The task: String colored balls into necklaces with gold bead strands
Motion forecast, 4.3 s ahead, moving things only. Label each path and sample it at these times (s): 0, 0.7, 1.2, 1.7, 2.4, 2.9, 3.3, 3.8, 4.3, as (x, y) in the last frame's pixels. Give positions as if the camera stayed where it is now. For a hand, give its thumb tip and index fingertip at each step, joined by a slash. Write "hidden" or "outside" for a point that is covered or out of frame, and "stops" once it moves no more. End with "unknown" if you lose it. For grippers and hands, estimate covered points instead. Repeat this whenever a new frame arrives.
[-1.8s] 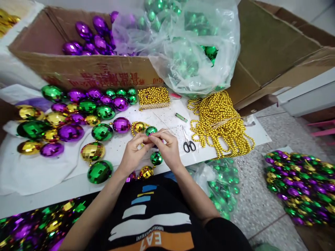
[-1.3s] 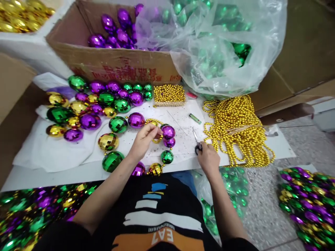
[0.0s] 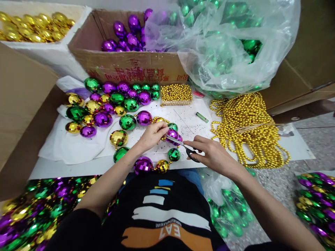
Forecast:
black-handled scissors: (186, 147) (192, 148) (207, 145) stops
green lighter: (202, 117) (202, 117) (202, 117) (202, 117) (202, 117) (201, 116) (211, 126) (185, 150) (183, 149)
left hand: (170, 128)/(166, 132) (171, 127)/(166, 131) (165, 128)/(161, 131) (168, 133)/(166, 136) (162, 139)/(162, 134) (153, 140)/(152, 142) (162, 133)/(164, 137) (173, 143)/(172, 142) (175, 145)/(174, 143)
right hand: (190, 152)/(182, 143) (194, 152)/(187, 143) (209, 148)/(208, 142) outside (205, 168)/(203, 168) (202, 117)/(202, 116) (207, 127)/(208, 125) (189, 140)/(178, 150) (184, 142)/(184, 148)

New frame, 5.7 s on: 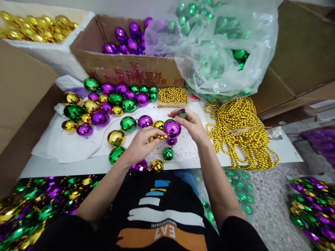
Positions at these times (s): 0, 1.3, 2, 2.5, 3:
green lighter: (182, 114) (163, 140) (162, 141) (177, 134) (183, 125)
left hand: (162, 138)/(166, 136) (164, 135)/(162, 135) (165, 137)/(162, 136) (163, 136)/(160, 136) (160, 130)/(160, 131)
right hand: (176, 116)/(173, 115) (164, 139)/(165, 141) (163, 142)/(164, 143) (180, 133)/(178, 132) (169, 145)/(168, 135)

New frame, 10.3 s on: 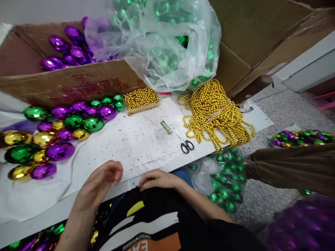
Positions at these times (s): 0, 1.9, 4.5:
gold bead strand: hidden (187, 127) (198, 163)
left hand: (106, 171)/(122, 169) (123, 174)/(126, 176) (170, 181)/(172, 189)
right hand: (148, 185)/(147, 185) (191, 135)/(188, 137) outside

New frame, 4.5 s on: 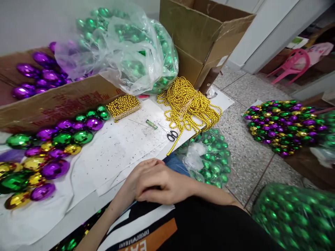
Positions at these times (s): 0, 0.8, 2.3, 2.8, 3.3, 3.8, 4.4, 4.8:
black-handled scissors: (170, 134) (170, 134) (170, 134) (165, 134) (157, 162) (162, 156) (159, 134) (158, 131)
gold bead strand: (175, 142) (149, 149) (159, 148) (154, 152) (156, 152) (156, 151) (153, 152) (152, 151)
left hand: (157, 160)/(161, 166) (127, 156)/(126, 156) (136, 154)/(137, 157) (130, 148)/(132, 151) (135, 147)/(137, 150) (137, 154)/(138, 158) (128, 150)/(130, 152) (122, 147)/(125, 150)
right hand: (140, 201)/(144, 207) (157, 131)/(161, 133) (205, 139)/(207, 141) (171, 136)/(169, 132) (166, 160)/(162, 159) (166, 157)/(163, 152) (165, 140)/(161, 138) (173, 171)/(169, 170)

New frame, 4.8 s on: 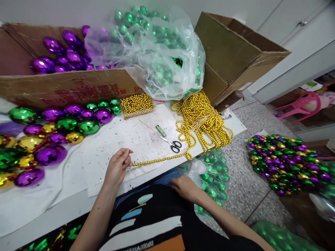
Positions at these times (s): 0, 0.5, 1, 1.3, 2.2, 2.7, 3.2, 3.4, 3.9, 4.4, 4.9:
left hand: (130, 149)/(132, 153) (129, 154)/(131, 158) (135, 150)/(138, 153) (151, 140)/(152, 145) (143, 137)/(144, 140) (145, 139)/(144, 145) (145, 139)/(145, 144) (144, 139)/(144, 144) (145, 139)/(145, 144) (143, 140)/(144, 145) (149, 142)/(149, 148)
right hand: (173, 187)/(169, 184) (173, 124)/(171, 125) (173, 122)/(174, 125) (153, 147)/(154, 151) (192, 137)/(192, 139) (159, 138)/(159, 141) (164, 136)/(163, 137) (150, 147)/(147, 141) (153, 144)/(152, 143) (155, 142)/(156, 145) (151, 144)/(150, 146)

